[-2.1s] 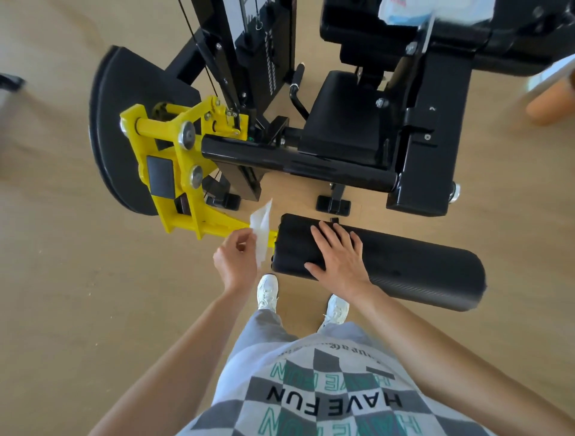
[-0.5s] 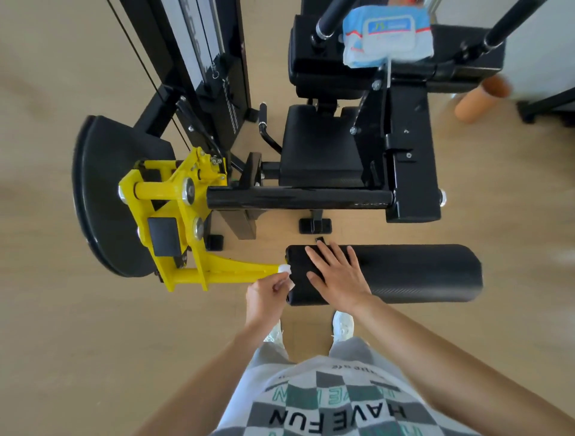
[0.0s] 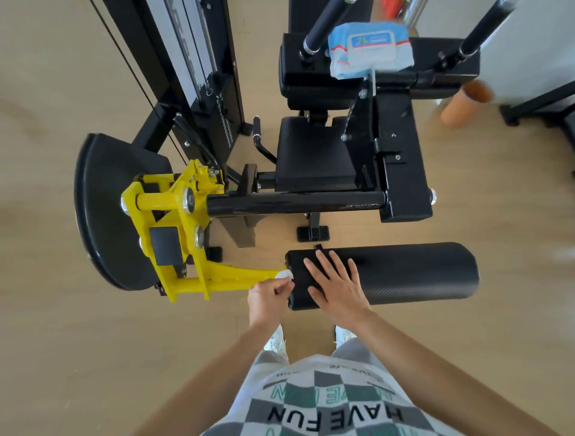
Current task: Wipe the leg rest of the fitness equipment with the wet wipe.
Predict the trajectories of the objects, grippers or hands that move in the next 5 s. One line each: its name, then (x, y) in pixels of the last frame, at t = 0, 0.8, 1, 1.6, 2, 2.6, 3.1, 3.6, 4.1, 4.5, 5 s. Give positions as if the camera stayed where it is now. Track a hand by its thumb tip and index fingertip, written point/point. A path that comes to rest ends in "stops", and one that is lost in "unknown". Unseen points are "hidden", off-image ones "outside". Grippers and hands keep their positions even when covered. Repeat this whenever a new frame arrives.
white wet wipe: (285, 275) (285, 272) (287, 290) (284, 269) (288, 297) (288, 288) (279, 287) (282, 288) (284, 274) (284, 271) (286, 256)
left hand: (289, 282)/(289, 291) (289, 281)/(290, 285) (290, 299)/(292, 303) (287, 276)/(291, 281) (291, 311)/(281, 325) (288, 303)/(279, 316) (278, 301)/(272, 318) (287, 300)/(280, 318) (279, 284)/(283, 291) (281, 287)/(289, 290) (284, 265)/(287, 264)
right hand: (312, 284)/(308, 256) (322, 292)/(313, 262) (316, 278)/(310, 252) (318, 292)/(308, 259) (315, 277)/(305, 248) (319, 299)/(313, 263) (318, 286)/(312, 246) (318, 300)/(307, 263) (322, 297)/(312, 266) (319, 297)/(313, 260) (320, 285)/(315, 253)

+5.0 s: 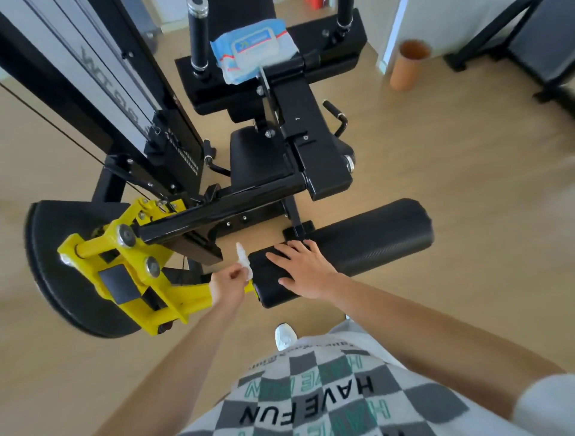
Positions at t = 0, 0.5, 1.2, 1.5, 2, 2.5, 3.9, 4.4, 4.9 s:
white wet wipe: (243, 261) (242, 273) (248, 293) (244, 277) (248, 292) (255, 294) (253, 301) (251, 286) (361, 247)
left hand: (244, 269)/(247, 267) (248, 284)/(250, 291) (254, 303)/(254, 311) (251, 285)/(247, 282) (253, 299)/(254, 309) (250, 300)/(255, 296) (258, 303)/(255, 320) (254, 288)/(250, 304) (328, 255)/(332, 253)
right hand: (279, 277)/(268, 249) (282, 284)/(271, 252) (280, 272)/(273, 244) (285, 290)/(271, 262) (276, 265)/(266, 244) (281, 280)/(271, 253) (281, 287)/(272, 255) (273, 284)/(261, 248) (362, 254)/(356, 240)

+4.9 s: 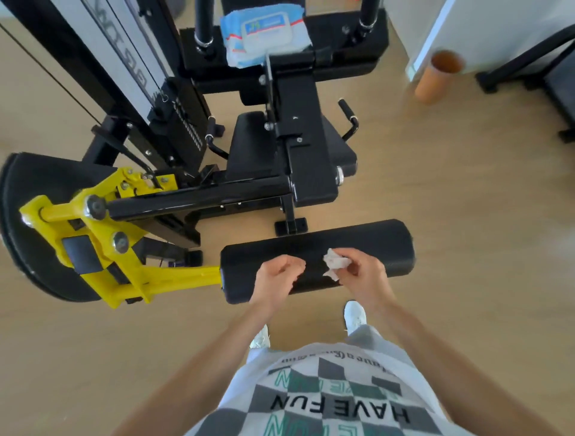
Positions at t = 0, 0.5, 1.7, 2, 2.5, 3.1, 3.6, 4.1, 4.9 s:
white wet wipe: (335, 263) (432, 230) (415, 245) (420, 244) (418, 251) (416, 245) (417, 240) (425, 242) (422, 242)
black cylindrical leg roller pad: (316, 260) (332, 258) (340, 256) (340, 257) (340, 256) (340, 255) (338, 256) (335, 256) (341, 256)
left hand: (300, 265)/(305, 263) (395, 271)/(384, 246) (400, 256)/(387, 231) (399, 248)/(384, 222) (403, 250)/(387, 224) (399, 256)/(387, 232) (398, 250)/(383, 220) (393, 238)/(381, 218) (396, 252)/(386, 226)
right hand: (335, 270)/(332, 254) (437, 231)/(429, 228) (418, 248)/(411, 246) (420, 240)/(419, 242) (418, 249)/(421, 258) (418, 244)/(418, 252) (419, 241)/(419, 251) (431, 241)/(426, 240) (427, 242)/(419, 234)

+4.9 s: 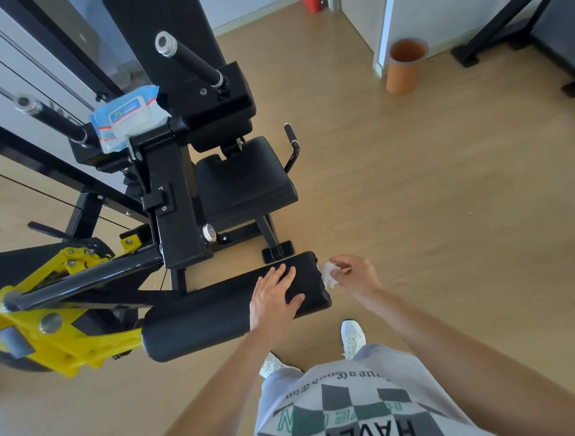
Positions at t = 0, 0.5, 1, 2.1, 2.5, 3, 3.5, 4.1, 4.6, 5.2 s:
white wet wipe: (331, 274) (339, 283) (336, 302) (325, 282) (332, 276) (341, 288) (335, 300) (333, 298) (319, 268) (321, 269)
left hand: (300, 291)/(290, 264) (295, 276)/(290, 255) (291, 266)/(288, 251) (295, 275)/(287, 253) (294, 267)/(289, 251) (293, 277)/(288, 265) (308, 293)/(288, 263) (303, 270)/(289, 250) (296, 278)/(284, 259) (305, 278)/(284, 253)
right hand: (335, 273)/(327, 266) (345, 284)/(339, 285) (340, 303)/(337, 304) (333, 286)/(332, 296) (343, 278)/(333, 277) (350, 289)/(340, 289) (344, 302)/(349, 309) (344, 302)/(347, 310) (326, 276)/(319, 265) (328, 275)/(322, 272)

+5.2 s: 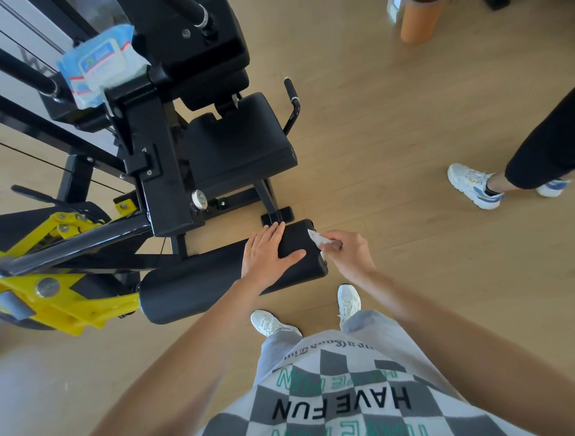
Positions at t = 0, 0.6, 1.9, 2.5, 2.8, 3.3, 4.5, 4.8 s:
white wet wipe: (318, 238) (330, 239) (334, 273) (330, 269) (328, 247) (335, 270) (322, 247) (338, 258)
left hand: (301, 247)/(280, 221) (296, 230)/(284, 215) (297, 254)/(282, 228) (293, 237)/(285, 219) (291, 240)/(283, 228) (298, 251)/(286, 225) (305, 269)/(289, 238) (301, 252)/(287, 223)
right hand: (325, 245)/(319, 241) (337, 245)/(333, 247) (347, 268)/(336, 271) (337, 271)/(333, 277) (337, 248)/(335, 242) (337, 269)/(351, 277) (330, 256)/(328, 267) (344, 263)/(342, 269)

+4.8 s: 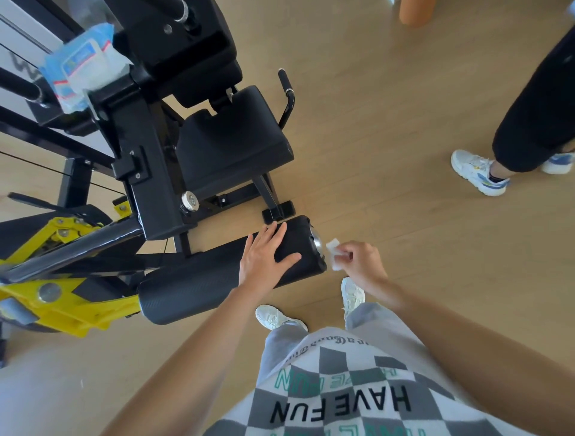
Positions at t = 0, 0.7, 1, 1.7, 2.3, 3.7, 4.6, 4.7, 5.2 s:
white wet wipe: (335, 253) (330, 251) (328, 267) (328, 270) (324, 265) (334, 257) (318, 243) (318, 247) (311, 234)
black cylindrical leg roller pad: (232, 270) (228, 271) (222, 272) (220, 275) stops
left hand: (297, 250)/(282, 221) (291, 235)/(284, 216) (290, 232)/(285, 216) (294, 280)/(286, 249) (292, 258)/(282, 228) (295, 248)/(289, 221) (290, 263)/(285, 234) (283, 265)/(274, 240) (281, 270)/(269, 246)
right hand: (342, 258)/(340, 265) (337, 255)/(328, 245) (336, 276)/(330, 281) (338, 275)/(325, 281) (335, 270)/(325, 277) (349, 261)/(340, 267) (323, 249)/(318, 241) (322, 255)/(315, 255) (314, 237)/(314, 245)

